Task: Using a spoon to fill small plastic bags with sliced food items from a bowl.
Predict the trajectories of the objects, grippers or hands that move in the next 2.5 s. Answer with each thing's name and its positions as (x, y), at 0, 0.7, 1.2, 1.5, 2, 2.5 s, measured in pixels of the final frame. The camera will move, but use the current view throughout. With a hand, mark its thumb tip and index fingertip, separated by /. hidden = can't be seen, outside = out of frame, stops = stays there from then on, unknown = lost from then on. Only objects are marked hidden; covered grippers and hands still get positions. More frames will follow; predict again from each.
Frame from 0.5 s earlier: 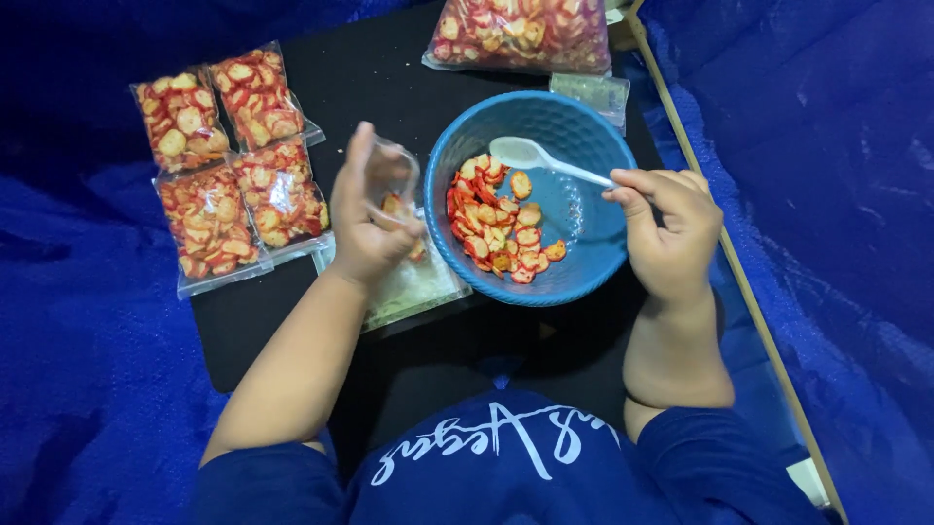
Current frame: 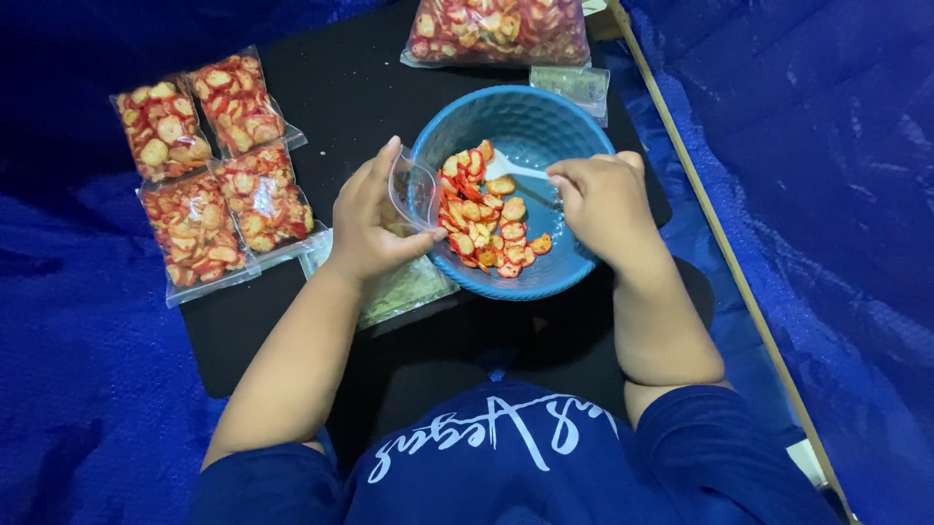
white plastic spoon: (522, 172) (534, 169) (525, 166) (486, 177) (482, 174) (458, 195)
spoonful of red-edged food slices: (470, 162) (491, 160) (475, 153) (440, 177) (436, 175) hidden
right hand: (557, 178)/(553, 176) (597, 176)/(581, 176) (595, 178)/(580, 175) (558, 178)/(541, 182) (552, 182)/(538, 180) (525, 207)/(506, 214)

